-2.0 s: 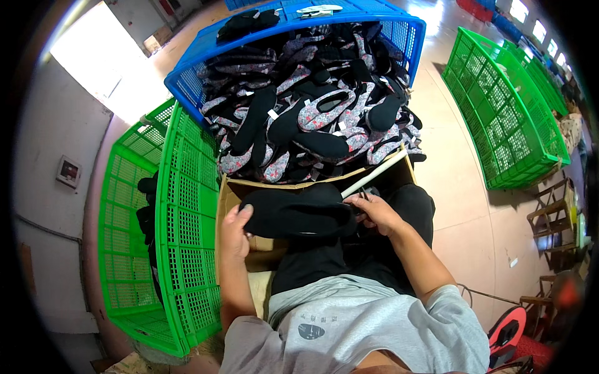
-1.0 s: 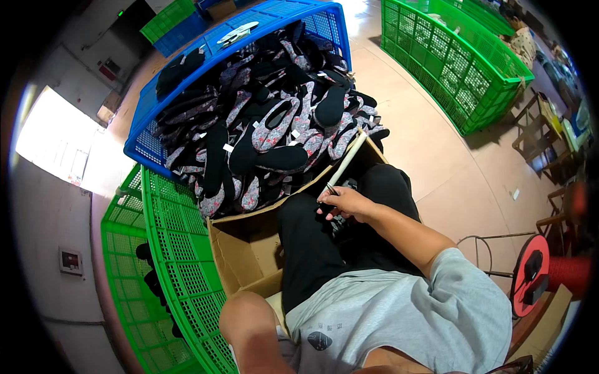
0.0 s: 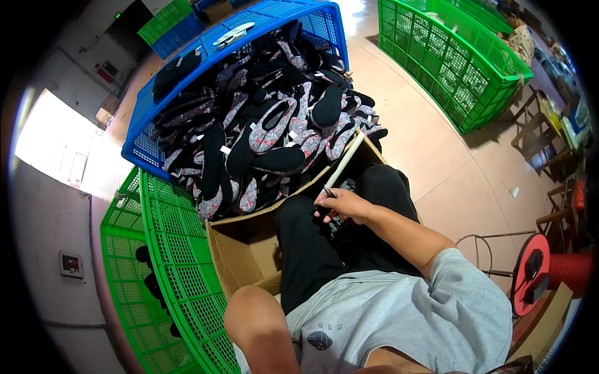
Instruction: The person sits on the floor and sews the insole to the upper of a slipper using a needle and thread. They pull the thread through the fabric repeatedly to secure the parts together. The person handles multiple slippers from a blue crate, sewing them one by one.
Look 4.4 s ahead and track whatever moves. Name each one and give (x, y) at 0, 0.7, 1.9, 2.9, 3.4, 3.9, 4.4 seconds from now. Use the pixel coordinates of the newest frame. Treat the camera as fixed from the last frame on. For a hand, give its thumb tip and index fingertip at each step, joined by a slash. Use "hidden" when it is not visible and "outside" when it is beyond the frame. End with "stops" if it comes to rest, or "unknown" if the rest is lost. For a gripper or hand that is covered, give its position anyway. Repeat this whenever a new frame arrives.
floral slipper with black sole: (280, 160) (280, 160) (280, 160) (275, 159) (275, 161) (253, 192) (251, 215)
small black scissors: (328, 194) (328, 194) (328, 195) (337, 183) stops
right hand: (321, 202)/(320, 204) (320, 203)/(319, 205) (320, 205)/(318, 206) (328, 191)/(325, 190) stops

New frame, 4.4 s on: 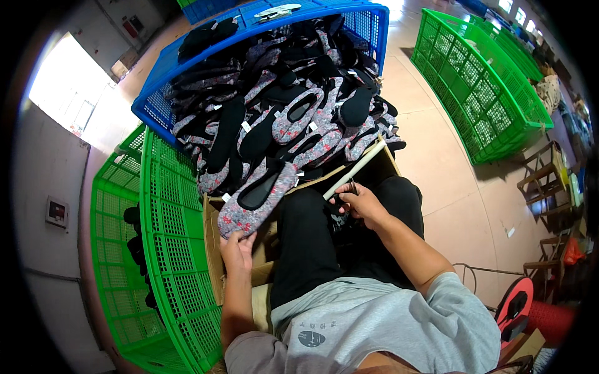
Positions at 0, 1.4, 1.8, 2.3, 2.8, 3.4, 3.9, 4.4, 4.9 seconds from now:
floral slipper with black sole: (256, 198) (301, 234) (290, 238) (287, 239) (289, 238) stops
small black scissors: (352, 188) (344, 198) (341, 202) (345, 191) (355, 182) (334, 211) (336, 218) stops
left hand: (241, 233)/(230, 219) (292, 239)/(286, 221) (316, 223)/(310, 217) (319, 222)/(315, 218) stops
right hand: (342, 194)/(339, 192) (337, 208)/(333, 204) (338, 212)/(333, 205) (342, 199)/(333, 191) (362, 175)/(356, 175) (339, 216)/(335, 212) (344, 222)/(335, 218) stops

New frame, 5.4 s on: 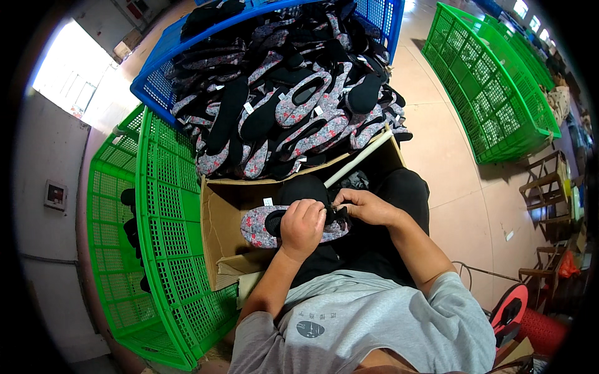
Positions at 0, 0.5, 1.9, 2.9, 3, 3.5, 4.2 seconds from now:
floral slipper with black sole: (292, 225) (289, 230) (309, 244) stops
small black scissors: (338, 207) (352, 174) (326, 209) (323, 209) stops
left hand: (324, 211)/(322, 207) (313, 203)/(316, 195) (307, 205)/(304, 202) (309, 215)/(308, 213) stops
right hand: (340, 210)/(335, 208) (355, 177)/(350, 173) (332, 209)/(325, 206) (329, 210)/(330, 209) (329, 210)/(330, 210) (326, 210)/(327, 212) (326, 208)/(325, 210)

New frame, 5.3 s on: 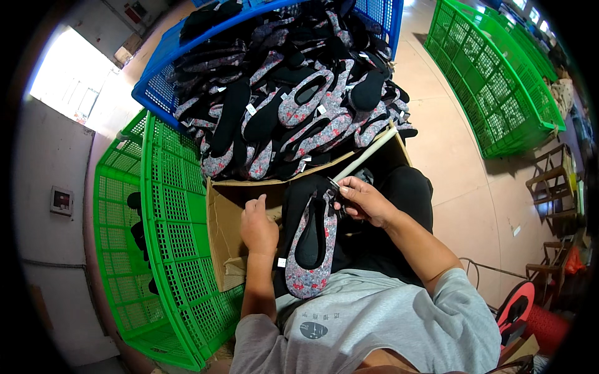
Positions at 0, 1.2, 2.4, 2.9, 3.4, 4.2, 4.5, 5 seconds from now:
small black scissors: (335, 185) (332, 204) (328, 205) (335, 202) (329, 203) (329, 202) (338, 191) (332, 181)
left hand: (267, 208)/(266, 207) (311, 205)/(307, 201) (313, 204)/(309, 202) (313, 204)/(310, 202) (316, 204)/(313, 200) (317, 205)/(314, 200) (316, 205)/(311, 199) (315, 204)/(313, 194)
right hand: (342, 188)/(338, 190) (333, 212)/(333, 201) (330, 209)/(332, 207) (334, 207)/(334, 205) (334, 208)/(334, 204) (333, 205)/(334, 202) (338, 193)/(338, 196) (328, 190)/(329, 194)

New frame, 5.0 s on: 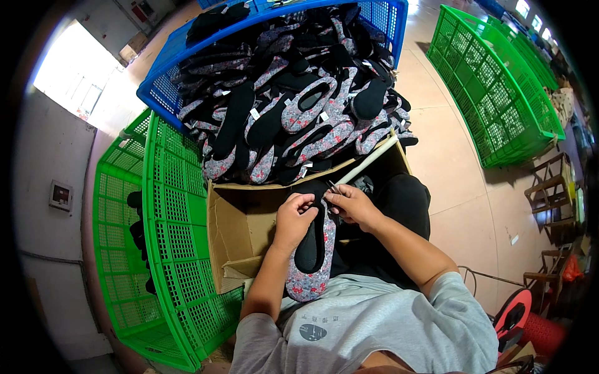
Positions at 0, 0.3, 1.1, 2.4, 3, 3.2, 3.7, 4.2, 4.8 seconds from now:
small black scissors: (333, 188) (335, 183) (342, 189) (333, 198) (333, 197) (333, 197) (339, 198) (340, 195) (372, 168)
left hand: (315, 210)/(314, 200) (315, 208)/(314, 199) (324, 196)/(323, 199) (333, 191)/(329, 196) (332, 191)/(331, 195) (332, 191)/(330, 195) (293, 187)/(288, 195) (256, 208)/(251, 212) (325, 191)/(326, 168)
right hand: (328, 196)/(329, 200) (326, 190)/(330, 194) (345, 189)/(341, 192) (336, 199)/(340, 206) (335, 197)/(341, 206) (334, 197)/(341, 206) (341, 195)/(343, 202) (343, 194)/(342, 199) (377, 164)/(370, 169)

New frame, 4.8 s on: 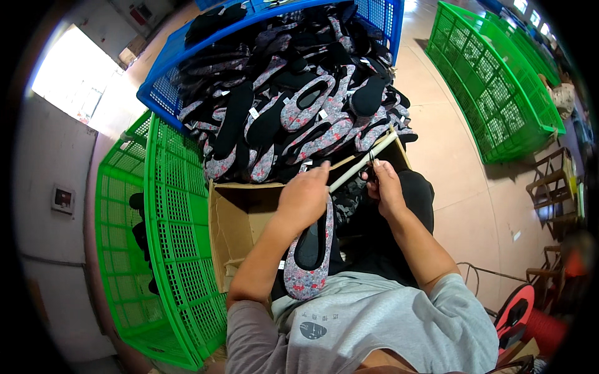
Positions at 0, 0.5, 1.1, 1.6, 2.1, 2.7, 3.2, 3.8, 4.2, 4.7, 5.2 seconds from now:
floral slipper with black sole: (310, 245) (310, 245) (312, 245) (313, 244) (316, 245) (319, 242) (320, 254) (329, 249) (323, 250) (326, 245) (327, 243)
small black scissors: (372, 164) (336, 193) (342, 182) (331, 199) (331, 193) (328, 189) (339, 210) (329, 208) (348, 183) (335, 196) (342, 184)
left hand: (325, 187)/(325, 164) (315, 212)/(307, 204) (314, 206)/(310, 201) (308, 205)/(303, 200) (318, 213)/(308, 193) (314, 204)/(314, 189) (320, 229)/(319, 224) (319, 231)/(335, 219) (316, 214)/(313, 209) (328, 209)/(318, 216) (324, 214)/(321, 207)
right hand: (376, 160)/(370, 165) (331, 200)/(329, 193) (332, 189)/(335, 191) (328, 204)/(331, 195) (322, 211)/(331, 187) (333, 204)/(331, 189) (338, 225)/(330, 219) (325, 221)/(320, 218) (335, 190)/(335, 191) (328, 204)/(328, 193) (330, 194)/(333, 193)

